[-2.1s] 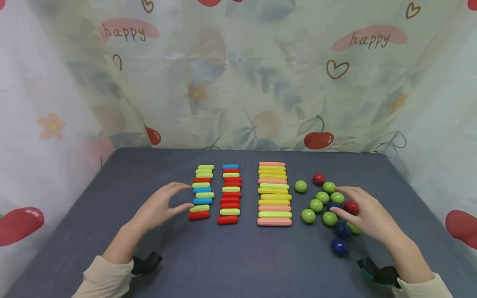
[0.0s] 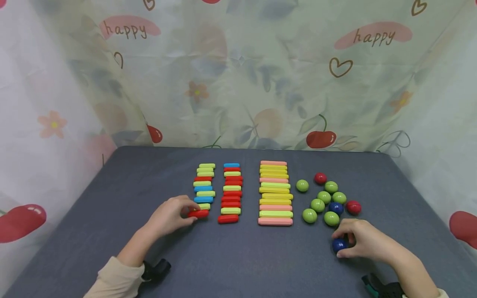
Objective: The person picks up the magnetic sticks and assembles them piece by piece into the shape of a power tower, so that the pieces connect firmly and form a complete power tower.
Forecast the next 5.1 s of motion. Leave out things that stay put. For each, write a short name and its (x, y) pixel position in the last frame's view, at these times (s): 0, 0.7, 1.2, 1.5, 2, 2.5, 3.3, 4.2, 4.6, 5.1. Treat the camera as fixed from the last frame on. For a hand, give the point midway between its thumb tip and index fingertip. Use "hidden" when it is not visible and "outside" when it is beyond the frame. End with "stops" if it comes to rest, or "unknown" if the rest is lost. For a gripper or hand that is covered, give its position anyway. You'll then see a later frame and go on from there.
short red magnetic stick: (198, 214) (222, 218) (240, 223) (244, 225) (246, 227) (249, 233) (244, 244) (234, 236) (239, 232) (242, 237)
dark blue magnetic ball: (340, 245) (290, 226) (268, 224) (265, 226) (264, 228) (264, 228) (256, 229) (250, 224) (255, 225) (258, 227)
left hand: (200, 214) (224, 218) (240, 222) (244, 224) (247, 227) (251, 230) (249, 236) (241, 228) (246, 226) (232, 215)
right hand: (328, 244) (285, 223) (265, 223) (262, 223) (262, 225) (261, 225) (257, 222) (250, 223) (255, 224) (258, 225)

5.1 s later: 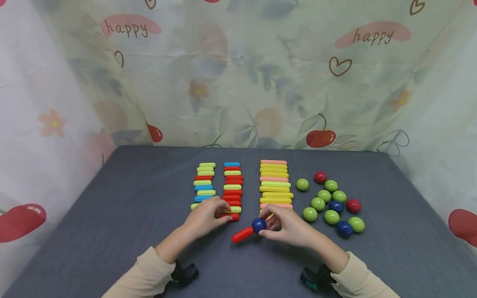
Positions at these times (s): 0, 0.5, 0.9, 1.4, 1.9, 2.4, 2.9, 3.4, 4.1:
short red magnetic stick: (243, 235) (245, 236) (248, 242) (255, 243) (264, 243) (263, 241) (265, 230) (267, 222) (270, 217)
dark blue magnetic ball: (259, 225) (260, 225) (259, 225) (261, 223) (260, 221) (258, 218) (254, 212) (253, 214) (252, 220)
short red magnetic stick: (230, 218) (230, 219) (239, 221) (243, 226) (247, 237) (248, 239) (250, 234) (252, 235) (250, 242)
left hand: (232, 214) (231, 217) (240, 220) (244, 226) (253, 226) (254, 220) (252, 214) (254, 212) (252, 218)
right hand: (259, 224) (260, 224) (259, 223) (260, 218) (259, 216) (258, 214) (259, 216) (261, 218) (262, 212)

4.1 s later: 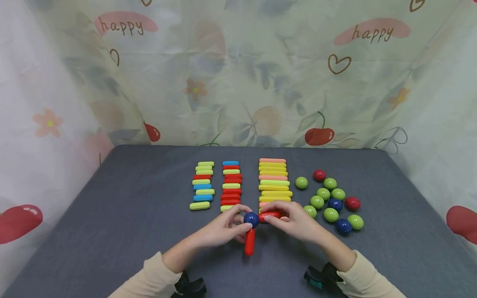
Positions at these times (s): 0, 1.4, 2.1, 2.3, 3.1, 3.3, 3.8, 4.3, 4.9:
short red magnetic stick: (270, 217) (259, 209) (261, 214) (258, 216) (251, 216) (250, 217) (249, 221) (243, 224) (232, 206)
dark blue magnetic ball: (251, 219) (241, 214) (242, 217) (239, 218) (231, 217) (230, 219) (230, 226) (225, 237) (214, 224)
short red magnetic stick: (250, 242) (241, 236) (242, 239) (240, 241) (238, 238) (239, 239) (242, 246) (239, 250) (230, 234)
green magnetic ball: (309, 212) (297, 205) (279, 209) (276, 211) (270, 215) (268, 214) (265, 215) (258, 215) (246, 196)
left hand: (251, 218) (242, 212) (245, 214) (244, 214) (243, 215) (244, 217) (246, 223) (243, 225) (231, 208)
right hand: (262, 212) (294, 204) (278, 206) (276, 208) (269, 211) (268, 211) (265, 210) (258, 210) (242, 208)

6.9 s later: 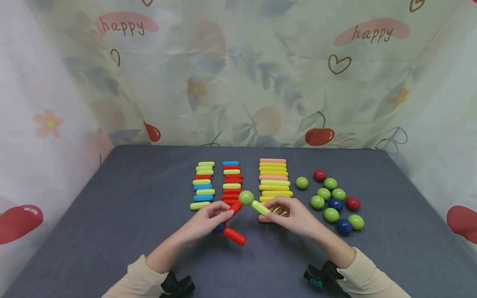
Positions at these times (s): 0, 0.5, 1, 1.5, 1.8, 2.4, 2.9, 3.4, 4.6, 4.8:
short red magnetic stick: (233, 210) (235, 223) (237, 234) (237, 240) (236, 242) (233, 245) (233, 239) (231, 241) (235, 245) (236, 250)
dark blue magnetic ball: (218, 227) (225, 243) (232, 253) (234, 260) (234, 263) (228, 266) (233, 262) (232, 263) (235, 268) (239, 274)
short red magnetic stick: (235, 236) (243, 246) (250, 255) (252, 258) (253, 259) (248, 266) (252, 256) (251, 257) (254, 260) (257, 265)
green magnetic ball: (246, 198) (243, 205) (242, 212) (239, 216) (238, 220) (237, 222) (232, 218) (231, 219) (233, 221) (233, 226)
short lime magnetic stick: (261, 209) (261, 210) (260, 213) (258, 216) (257, 218) (255, 222) (250, 214) (248, 214) (250, 218) (250, 221)
green magnetic ball: (317, 202) (317, 202) (317, 202) (317, 202) (317, 202) (317, 202) (317, 202) (317, 202) (268, 213) (267, 215)
left hand: (234, 211) (240, 216) (245, 212) (247, 214) (246, 217) (249, 222) (244, 214) (242, 215) (246, 219) (249, 221)
right hand: (263, 209) (263, 208) (263, 209) (261, 211) (261, 214) (260, 221) (287, 197) (310, 199) (266, 210) (265, 211)

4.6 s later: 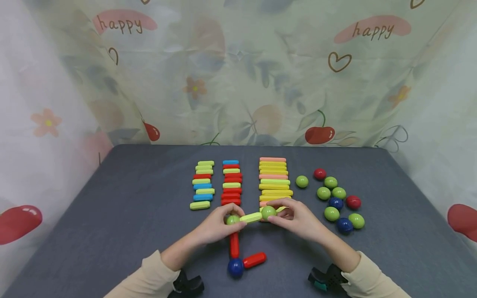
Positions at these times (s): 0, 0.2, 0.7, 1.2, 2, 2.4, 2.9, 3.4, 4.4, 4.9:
short red magnetic stick: (235, 244) (236, 249) (239, 249) (238, 248) (252, 245) (253, 247) (254, 249) (256, 250) (265, 253) (264, 253)
dark blue magnetic ball: (236, 267) (239, 273) (248, 271) (249, 269) (271, 249) (272, 248) (273, 251) (276, 250) hidden hidden
short red magnetic stick: (254, 260) (257, 264) (262, 255) (262, 252) (267, 228) (267, 229) (265, 233) (266, 232) (256, 230) (256, 232)
green magnetic ball: (233, 221) (233, 226) (231, 231) (230, 231) (232, 242) (233, 246) (234, 248) (236, 251) (254, 270) (253, 271)
short lime magnetic stick: (250, 218) (250, 221) (244, 215) (241, 214) (242, 222) (245, 227) (247, 229) (246, 231) (248, 249) (247, 250)
green magnetic ball: (268, 213) (267, 214) (257, 201) (253, 199) (250, 205) (255, 212) (257, 214) (255, 214) (242, 226) (240, 227)
left hand: (246, 218) (249, 221) (244, 214) (242, 212) (246, 211) (249, 216) (251, 218) (251, 216) (251, 227) (250, 229)
right hand: (266, 209) (265, 210) (266, 222) (265, 244) (264, 219) (263, 221) (262, 225) (261, 224) (255, 229) (254, 229)

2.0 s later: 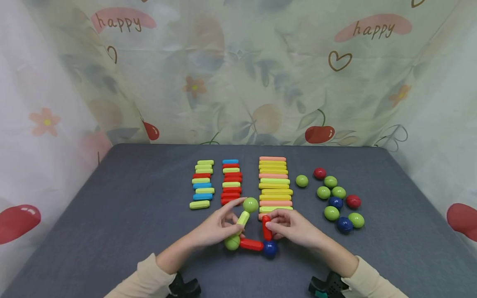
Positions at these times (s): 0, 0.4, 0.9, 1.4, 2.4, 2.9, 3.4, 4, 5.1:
short red magnetic stick: (252, 245) (253, 247) (254, 249) (256, 250) (265, 252) (264, 253) (262, 254) (254, 253) (227, 240)
dark blue magnetic ball: (271, 248) (272, 248) (273, 251) (276, 250) hidden hidden hidden (265, 236) (239, 224)
short red magnetic stick: (267, 228) (267, 229) (265, 232) (266, 232) (256, 230) (256, 232) (255, 234) (248, 233) (221, 222)
green magnetic ball: (232, 242) (233, 246) (234, 247) (236, 251) (254, 270) (253, 271) (251, 273) (242, 271) (215, 258)
short lime magnetic stick: (241, 222) (245, 227) (247, 228) (246, 231) (248, 248) (246, 249) (243, 251) (235, 250) (208, 238)
green magnetic ball: (250, 204) (255, 211) (257, 213) (255, 213) (242, 226) (240, 227) (237, 229) (228, 228) (202, 218)
left hand: (246, 210) (249, 215) (251, 217) (250, 216) (251, 226) (250, 229) (250, 229) (243, 228) (218, 217)
right hand: (264, 219) (263, 221) (261, 224) (261, 224) (255, 228) (254, 229) (254, 228) (256, 216) (234, 202)

